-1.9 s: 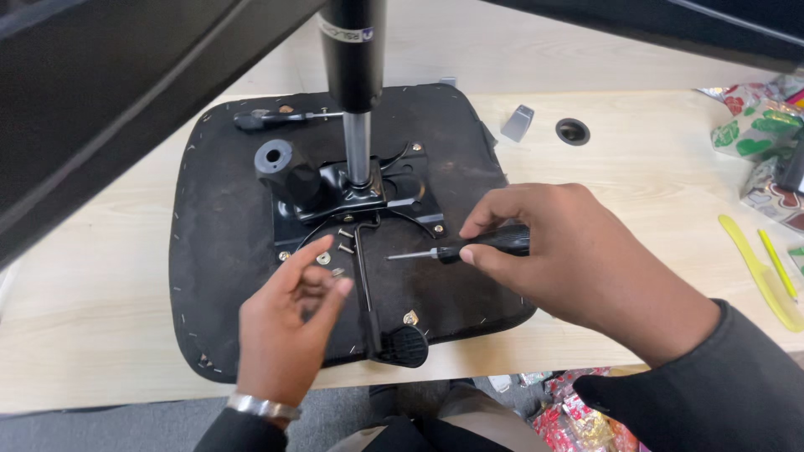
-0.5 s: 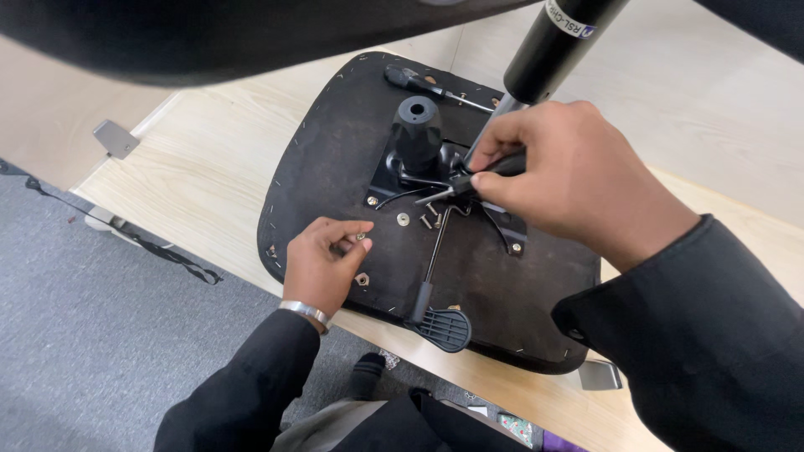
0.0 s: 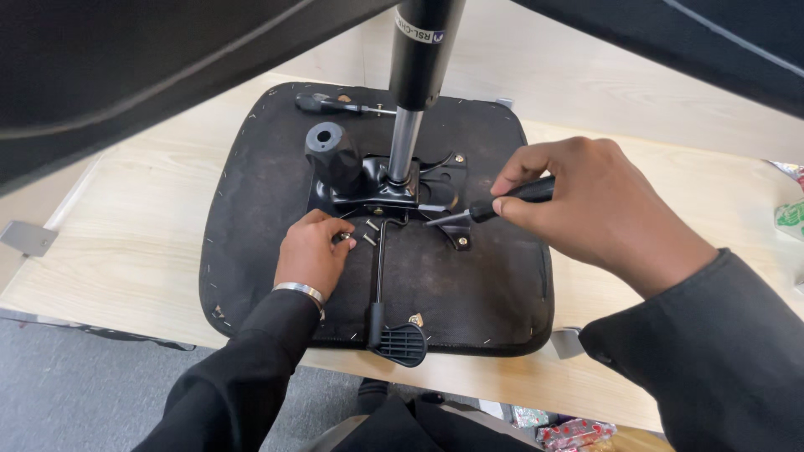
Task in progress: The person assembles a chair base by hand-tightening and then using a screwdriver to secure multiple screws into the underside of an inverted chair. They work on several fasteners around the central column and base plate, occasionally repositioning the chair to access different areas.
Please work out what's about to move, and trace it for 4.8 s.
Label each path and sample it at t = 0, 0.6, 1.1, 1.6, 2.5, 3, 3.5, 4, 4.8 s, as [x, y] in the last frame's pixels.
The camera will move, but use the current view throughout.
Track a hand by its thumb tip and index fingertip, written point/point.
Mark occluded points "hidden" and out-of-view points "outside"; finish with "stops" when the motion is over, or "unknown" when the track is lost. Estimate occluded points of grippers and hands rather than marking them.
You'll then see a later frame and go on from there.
black-handled screwdriver: [494, 206] [502, 216] [504, 227] [478, 207] [401, 216] [394, 222] [395, 228] [397, 242] [385, 247]
small metal screw: [343, 235] hidden hidden hidden [360, 242] [345, 235] [358, 248] [343, 262] [313, 310]
flat metal washer: hidden hidden hidden hidden [368, 243] [353, 239] [351, 251] [349, 264] [327, 292]
left hand: [352, 243]/[350, 231] [337, 239]/[344, 233] [352, 242]/[343, 229] [346, 251]/[346, 238] [357, 241]/[360, 233] [350, 236]/[345, 221] [347, 252]/[360, 235] [354, 269]/[363, 250] [320, 314]/[317, 299]
right hand: [499, 203]/[509, 198] [510, 214]/[519, 209] [509, 228]/[514, 227] [489, 199]/[490, 205] [366, 239]/[373, 244] [363, 241]/[363, 246] [366, 253]/[361, 248] [372, 264]/[366, 258] [391, 260]/[398, 240]

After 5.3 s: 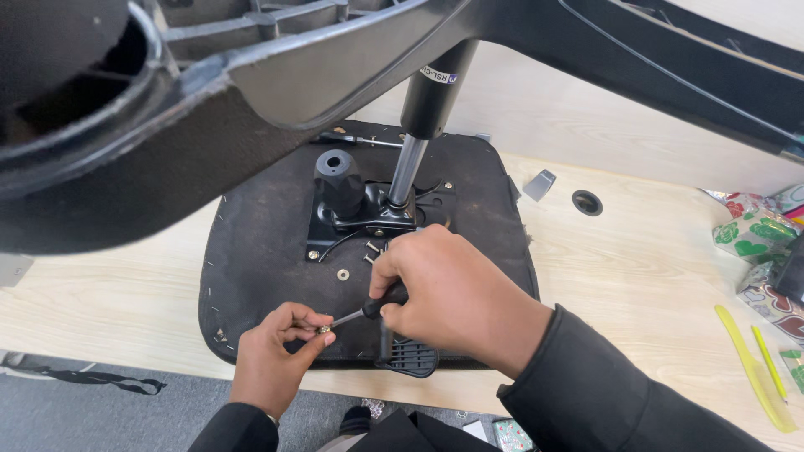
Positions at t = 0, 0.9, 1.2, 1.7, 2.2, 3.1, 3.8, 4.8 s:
black-handled screwdriver: [374, 306] hidden hidden [315, 301] [315, 315] [309, 306] [315, 299] [309, 275]
left hand: [332, 336]/[323, 324] [340, 335]/[335, 320] [343, 327]/[334, 312] [335, 314]/[329, 301] [331, 317]/[333, 304] [341, 305]/[335, 289] [347, 297]/[331, 303] [336, 294]/[328, 291]
right hand: [394, 312]/[381, 298] [339, 309]/[345, 281] [304, 305]/[317, 284] [300, 294]/[312, 263] [304, 302]/[335, 268] [283, 290]/[326, 271] [306, 279]/[360, 252] [282, 299]/[282, 252]

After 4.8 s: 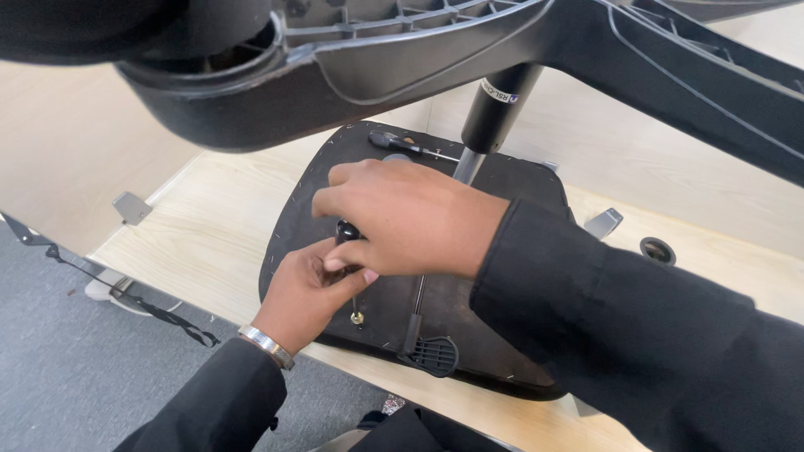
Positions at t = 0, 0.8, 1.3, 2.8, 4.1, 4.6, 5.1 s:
black-handled screwdriver: [349, 251] [353, 258] [353, 272] [352, 246] [348, 267] [355, 271] [348, 270]
left hand: [370, 276]/[363, 272] [373, 277]/[371, 254] [375, 283]/[378, 270] [371, 280]/[367, 267] [371, 278]/[371, 252] [379, 289]/[377, 261] [380, 281]/[377, 261]
right hand: [322, 261]/[330, 223] [330, 263]/[322, 241] [348, 260]/[386, 249] [321, 269]/[330, 232] [327, 264]/[340, 244] [333, 241]/[359, 231] [343, 239]/[365, 232]

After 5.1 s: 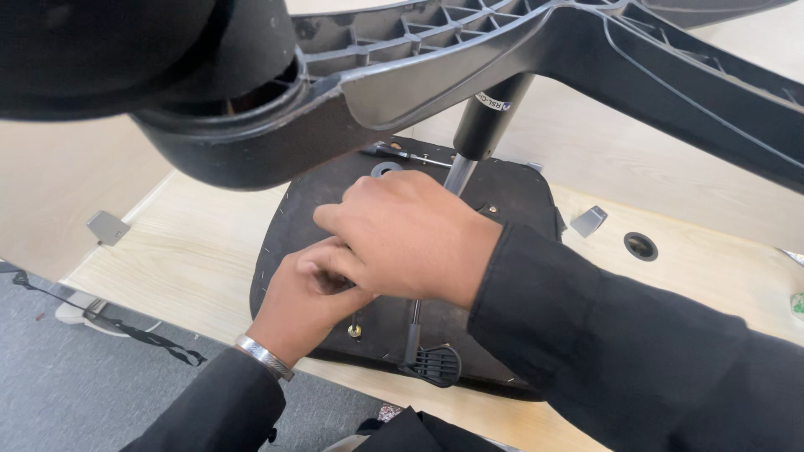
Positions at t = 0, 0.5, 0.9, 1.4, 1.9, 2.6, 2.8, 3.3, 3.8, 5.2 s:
black-handled screwdriver: [342, 281] [348, 269] [347, 284] [346, 278] [352, 262] [345, 284] [346, 279] [349, 283] [349, 284] [351, 272]
left hand: [375, 291]/[371, 270] [369, 290]/[368, 250] [367, 291]/[365, 265] [372, 296]/[370, 266] [370, 297]/[372, 265] [366, 297]/[369, 273] [372, 290]/[366, 272] [372, 298]/[371, 287] [370, 299]/[367, 282] [366, 294]/[367, 266]
right hand: [337, 251]/[359, 243] [332, 280]/[340, 253] [327, 275]/[324, 257] [337, 250]/[372, 249] [326, 261]/[373, 239] [330, 252]/[370, 244] [339, 277]/[323, 261] [341, 258]/[373, 255] [332, 244]/[373, 242] [326, 271]/[342, 256]

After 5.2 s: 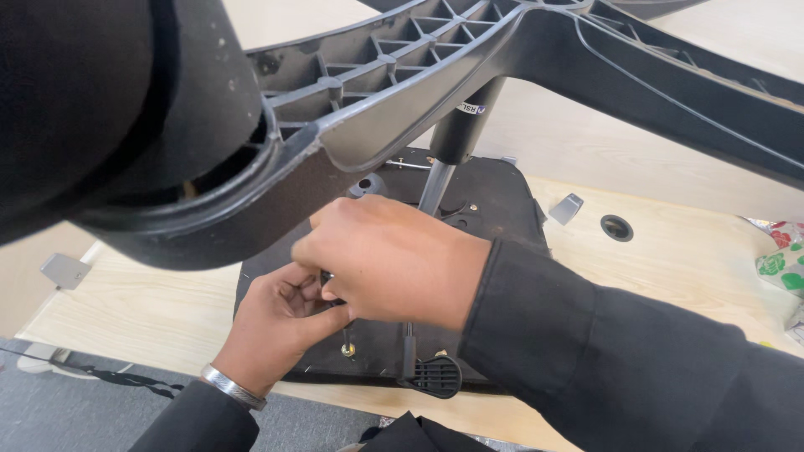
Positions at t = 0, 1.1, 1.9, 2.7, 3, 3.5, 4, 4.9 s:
black-handled screwdriver: [337, 293] [337, 313] [340, 306] hidden hidden hidden hidden hidden
left hand: [355, 311]/[352, 282] [364, 318]/[359, 301] [353, 306]/[355, 289] [357, 295]/[350, 286] [356, 284]/[361, 270] [355, 287]/[355, 297] [353, 278]/[340, 273] [380, 284]/[379, 288]
right hand: [311, 300]/[327, 280] [317, 277]/[362, 277] [332, 299]/[335, 278] [298, 308]/[317, 289] [335, 283]/[330, 277] [286, 295]/[342, 291] [292, 247]/[301, 241] [318, 268]/[365, 257]

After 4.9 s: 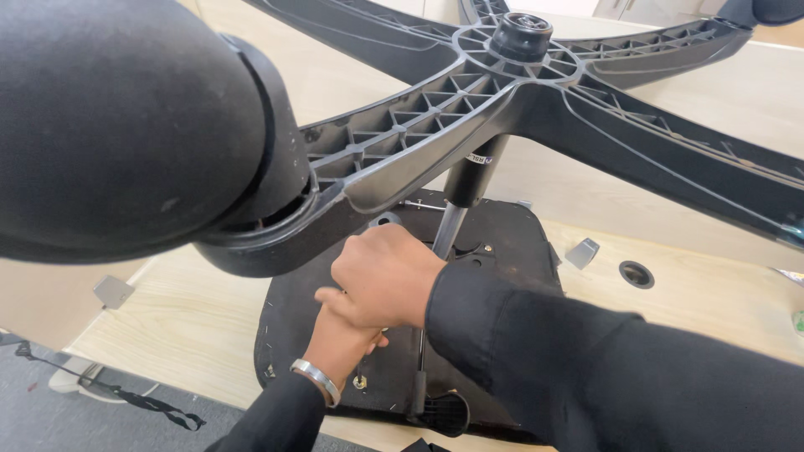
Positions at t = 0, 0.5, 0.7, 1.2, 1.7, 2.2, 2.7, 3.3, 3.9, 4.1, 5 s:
black-handled screwdriver: hidden hidden hidden [354, 352] [354, 339] [353, 327] [353, 314] [555, 292] [518, 313] [464, 292] [429, 293]
left hand: [386, 314]/[385, 317] [374, 311]/[369, 313] [367, 313]/[354, 301] [375, 324]/[374, 320] [380, 307]/[377, 308] [375, 321]/[363, 321] [389, 321]/[381, 302] [368, 353]/[369, 338] [375, 324]/[366, 317] [374, 329]/[360, 323] [358, 327]/[353, 316]
right hand: [329, 296]/[372, 288] [330, 315]/[366, 313] [315, 317]/[340, 315] [304, 293]/[332, 278] [337, 312]/[370, 304] [324, 315]/[338, 314] [337, 276]/[373, 277] [540, 203]/[561, 222] [400, 302]/[408, 294] [388, 315]/[392, 303] [391, 325]/[392, 311]

